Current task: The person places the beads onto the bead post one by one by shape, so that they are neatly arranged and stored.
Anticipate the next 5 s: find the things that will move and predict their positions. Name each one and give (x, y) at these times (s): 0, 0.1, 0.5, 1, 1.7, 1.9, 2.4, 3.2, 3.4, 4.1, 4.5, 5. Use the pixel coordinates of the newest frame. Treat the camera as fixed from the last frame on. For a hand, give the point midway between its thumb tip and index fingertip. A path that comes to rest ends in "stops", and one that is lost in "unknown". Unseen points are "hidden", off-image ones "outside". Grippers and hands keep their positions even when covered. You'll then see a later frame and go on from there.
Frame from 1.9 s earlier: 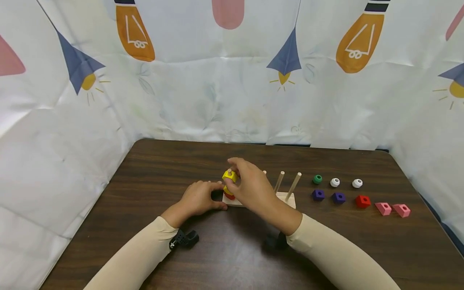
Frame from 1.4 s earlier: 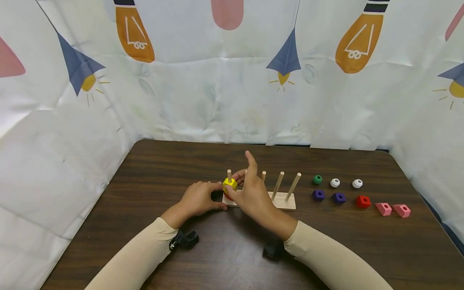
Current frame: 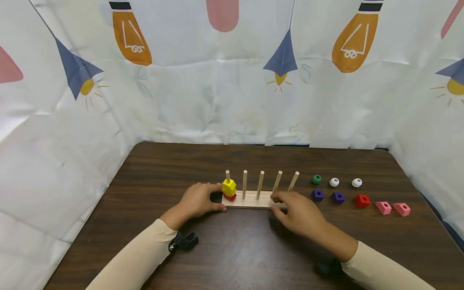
purple square bead: (318, 194) (318, 194) (317, 195) (317, 195) (316, 195) (315, 189) (311, 175) (301, 164) (297, 164) (281, 167) (272, 168) (261, 169)
right hand: (265, 206) (270, 206) (291, 203) (310, 199) (313, 198) (312, 193) (310, 179) (299, 168) (295, 168) (279, 169) (269, 170) (257, 171)

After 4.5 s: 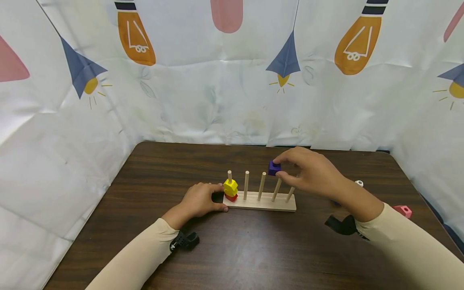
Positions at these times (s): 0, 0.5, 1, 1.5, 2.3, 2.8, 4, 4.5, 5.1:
purple square bead: (275, 168) (264, 169) (253, 170) (248, 170) (247, 172) (246, 181) (246, 194) stops
right hand: (271, 171) (259, 172) (248, 172) (242, 173) (241, 175) (244, 174) (243, 186) (243, 188) (243, 191)

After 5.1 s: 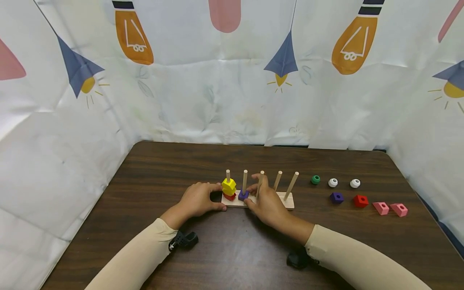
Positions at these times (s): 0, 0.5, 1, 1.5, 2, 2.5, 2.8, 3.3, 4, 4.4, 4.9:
purple square bead: (337, 198) (337, 198) (337, 198) (337, 198) (336, 198) (335, 197) (329, 196) (322, 188) (315, 172) (308, 169) (297, 169)
right hand: (241, 190) (246, 194) (266, 214) (303, 207) (331, 199) (331, 199) (325, 199) (319, 191) (312, 176) (304, 173) (293, 173)

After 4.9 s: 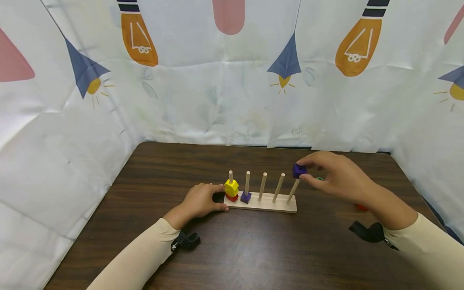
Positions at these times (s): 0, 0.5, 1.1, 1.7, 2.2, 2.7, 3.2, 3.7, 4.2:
purple square bead: (299, 171) (287, 170) (272, 169) (257, 170) (251, 170) (248, 173) (247, 178) (247, 185) (247, 192)
right hand: (296, 174) (282, 172) (266, 172) (250, 172) (243, 173) (240, 176) (240, 177) (246, 175) (242, 185)

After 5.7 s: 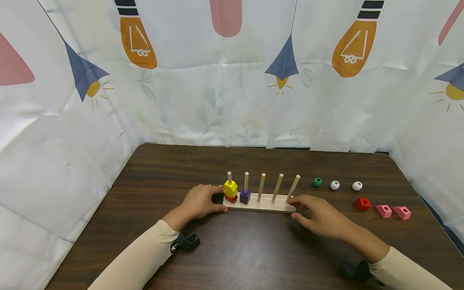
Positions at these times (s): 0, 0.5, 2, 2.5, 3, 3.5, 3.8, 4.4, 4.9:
red square bead: (362, 204) hidden (349, 205) (333, 204) (319, 190) (314, 179) (309, 173) (293, 172) (283, 170)
right hand: (284, 212) (322, 203) (347, 209) (330, 208) (316, 193) (312, 181) (307, 176) (291, 175) (279, 173)

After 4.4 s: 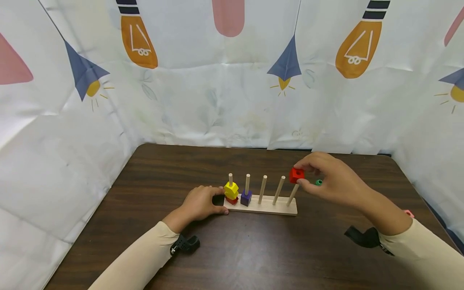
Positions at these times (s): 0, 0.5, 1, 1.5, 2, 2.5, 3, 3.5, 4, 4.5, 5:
red square bead: (297, 175) (285, 173) (271, 173) (259, 173) (251, 172) (248, 176) (247, 179) (247, 184) (247, 190) stops
right hand: (293, 177) (281, 175) (267, 176) (254, 175) (246, 174) (241, 179) (240, 182) (242, 179) (246, 181) (246, 185) (258, 204)

